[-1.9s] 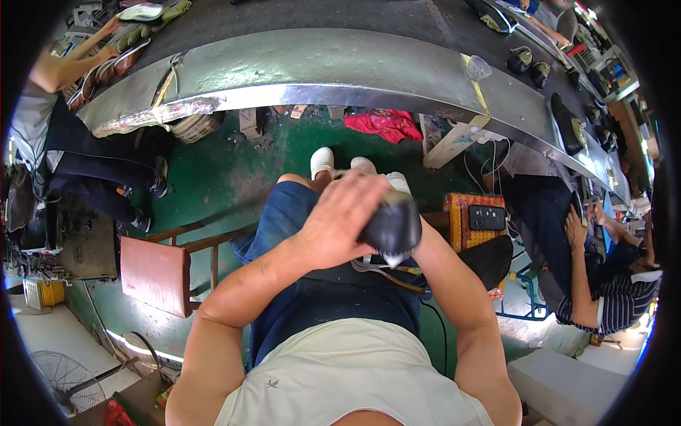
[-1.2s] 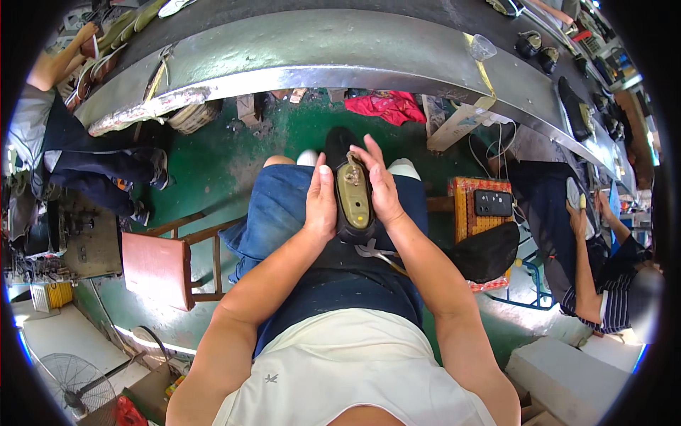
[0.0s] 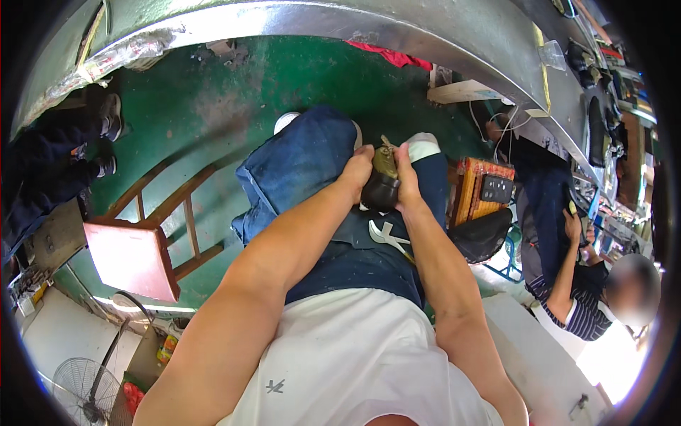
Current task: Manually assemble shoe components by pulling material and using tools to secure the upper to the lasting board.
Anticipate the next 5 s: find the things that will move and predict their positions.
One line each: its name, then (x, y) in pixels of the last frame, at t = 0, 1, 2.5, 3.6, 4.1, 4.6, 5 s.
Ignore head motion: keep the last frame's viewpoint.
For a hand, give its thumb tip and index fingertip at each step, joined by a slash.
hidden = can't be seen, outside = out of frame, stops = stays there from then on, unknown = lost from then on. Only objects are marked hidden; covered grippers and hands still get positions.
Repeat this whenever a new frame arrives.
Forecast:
black loafer on an olive last: (381, 178) (388, 183) (384, 179) (526, 71) (521, 7) outside outside
left hand: (369, 145)/(382, 148) (376, 154)/(384, 135) (372, 149)/(397, 163) outside/(511, 32) outside outside outside
right hand: (406, 144)/(382, 148) (432, 178)/(422, 164) (406, 167)/(379, 163) (481, 134)/(540, 92) (501, 63)/(540, 42) (558, 56)/(569, 52) (553, 66)/(566, 70)

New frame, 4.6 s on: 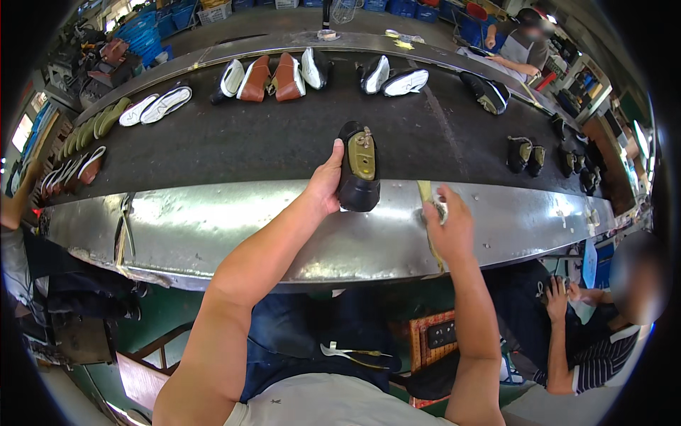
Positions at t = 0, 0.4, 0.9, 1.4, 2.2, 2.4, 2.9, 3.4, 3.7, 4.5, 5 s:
black loafer on an olive last: (359, 166) (386, 137) (402, 148) stops
black loafer on an olive last: (405, 82) (405, 82) (405, 82) (403, 81) (305, 378) (305, 382) (265, 385) (258, 386) (262, 381) (270, 373) (305, 372)
metal lasting pliers: (354, 355) (354, 355) (354, 355) (354, 355) (331, 390) (335, 388) (344, 369) (298, 360) (300, 350) (310, 327) (340, 371)
left hand: (337, 140)/(363, 152) (388, 125)/(375, 128) (395, 90)/(382, 77) (397, 81)/(391, 95) (296, 393)/(285, 357) (328, 380)/(321, 343) (264, 362)/(260, 333) (247, 360)/(246, 336) (252, 356)/(255, 336) (259, 364)/(254, 346) (290, 383)/(294, 350)
right hand: (425, 207)/(442, 187) (457, 193)/(475, 183) (455, 199)/(471, 185) (455, 201)/(472, 187) (336, 404)/(343, 389) (340, 412)/(340, 392) (340, 409)/(339, 393) (289, 394)/(290, 393) (292, 381)/(297, 376) (287, 371)/(301, 360) (323, 374)/(322, 366)

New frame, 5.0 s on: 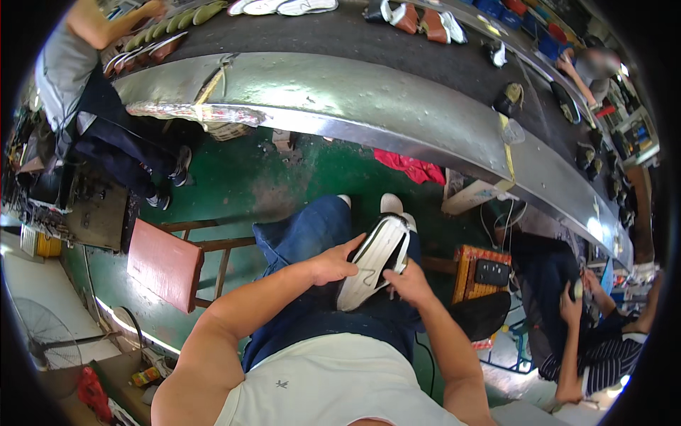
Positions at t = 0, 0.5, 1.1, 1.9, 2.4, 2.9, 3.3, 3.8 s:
black loafer on an olive last: (375, 261) (381, 264) (377, 260) (379, 261) (384, 262) (387, 245) (378, 259) (381, 262)
metal lasting pliers: (392, 285) (391, 268) (387, 271) (408, 235) (392, 274) (434, 272) (407, 278) (399, 270)
left hand: (354, 272)/(364, 239) (362, 273)/(367, 245) (356, 240)/(362, 244) (376, 269)/(383, 240) (365, 288)/(360, 244) (402, 236)/(399, 196) (366, 262)/(365, 249) (369, 260)/(369, 243)
right hand: (388, 272)/(387, 265) (408, 295)/(412, 278) (393, 292)/(396, 281) (407, 258)/(410, 258) (397, 288)/(401, 288) (426, 284)/(419, 286) (410, 302)/(410, 294) (411, 292)/(419, 285)

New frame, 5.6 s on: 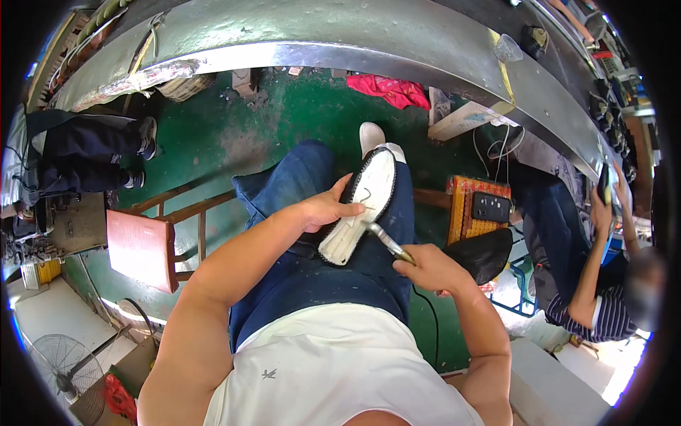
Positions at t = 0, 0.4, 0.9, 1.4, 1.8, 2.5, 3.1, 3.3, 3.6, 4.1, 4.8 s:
black loafer on an olive last: (359, 207) (363, 209) (372, 207) (364, 106) (364, 75) outside outside stops
black loafer with white insole marked 2: outside outside outside outside outside outside outside outside outside (299, 83) (363, 198)
metal lasting pliers: (389, 244) (370, 255) (374, 236) (378, 251) (376, 255) (376, 255) (376, 255) (376, 255) (376, 255) (376, 255) (364, 258)
left hand: (369, 210)/(353, 178) (369, 217)/(351, 180) (353, 243)/(340, 193) (318, 104)/(375, 112) (319, 58)/(384, 70) outside outside outside outside (293, 137)/(290, 97) (408, 185)/(397, 145)
right hand: (395, 262)/(402, 262) (381, 271)/(390, 262) (385, 250)/(391, 254) (386, 269)/(396, 259) (403, 199)/(412, 175) (444, 69)/(460, 51) (441, 75)/(457, 57) (444, 76)/(458, 59) (446, 80)/(461, 61) (416, 154)/(428, 144) (394, 290)/(397, 260)

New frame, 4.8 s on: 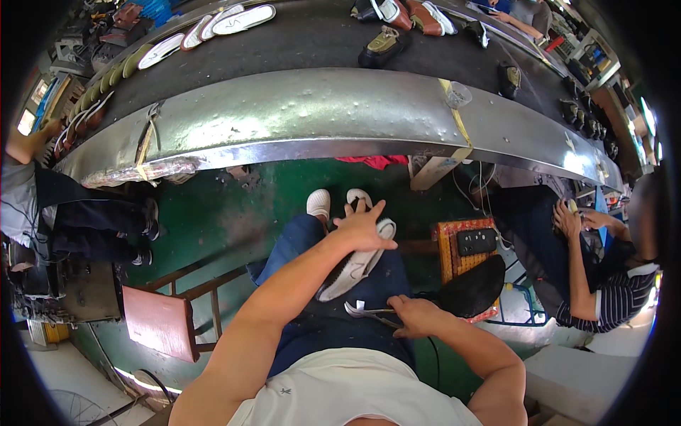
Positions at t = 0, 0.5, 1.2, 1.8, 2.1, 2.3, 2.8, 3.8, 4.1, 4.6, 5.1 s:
black loafer with white insole marked 2: (356, 261) (331, 268) (339, 272) (342, 269) (344, 267) (350, 267) (352, 264) stops
metal lasting pliers: (371, 313) (394, 274) (367, 249) (387, 238) (387, 262) (386, 288) (369, 286) (373, 272) (378, 255) (399, 237) (374, 248)
left hand: (393, 242)/(377, 209) (334, 250)/(329, 218) (337, 236)/(340, 217) (344, 231)/(347, 216) (336, 264)/(328, 239) (336, 281)/(331, 247) (345, 294)/(327, 259) (323, 248)/(329, 245) (331, 253)/(330, 240) (348, 266)/(349, 238) (340, 277)/(325, 255)
right hand: (398, 334)/(396, 308) (391, 314)/(384, 304) (367, 278)/(369, 273) (383, 264)/(382, 270) (383, 282)/(388, 286) (390, 307)/(388, 295) (390, 304)/(382, 285) (376, 293)/(373, 275) (378, 277)/(381, 263) (393, 265)/(396, 267) (376, 265)/(380, 263)

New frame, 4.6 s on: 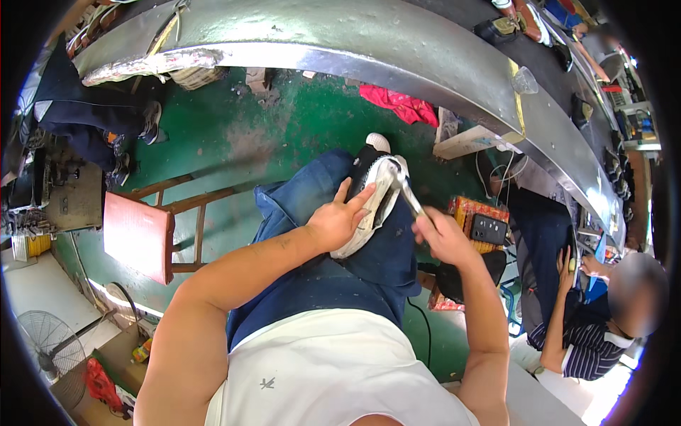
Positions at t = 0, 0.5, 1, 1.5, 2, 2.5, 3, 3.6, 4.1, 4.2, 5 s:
black loafer with white insole marked 2: (369, 204) (369, 209) (368, 207) (379, 199) (323, 200) (360, 213) (385, 227) (381, 225) (382, 225) (381, 223) (390, 225)
metal lasting pliers: (410, 197) (388, 201) (389, 226) (427, 245) (407, 249) (415, 254) (407, 258) (413, 245) (409, 237) (404, 235) (416, 231)
left hand: (362, 214)/(370, 184) (351, 225)/(339, 195) (352, 247)/(340, 197) (400, 171)/(393, 130) (328, 132)/(344, 152) (394, 153)/(378, 162) (365, 207)/(367, 199) (360, 210)/(363, 200) (364, 213)/(366, 200) (363, 213)/(364, 198) (388, 235)/(381, 186)
right hand: (411, 228)/(411, 231) (396, 223)/(398, 222) (395, 247)/(392, 254) (419, 259)/(411, 256) (400, 272)/(401, 267) (408, 277)/(409, 273) (419, 284)/(420, 255) (432, 271)/(425, 256) (426, 259)/(430, 252) (427, 254)/(430, 247) (432, 248)/(440, 219)

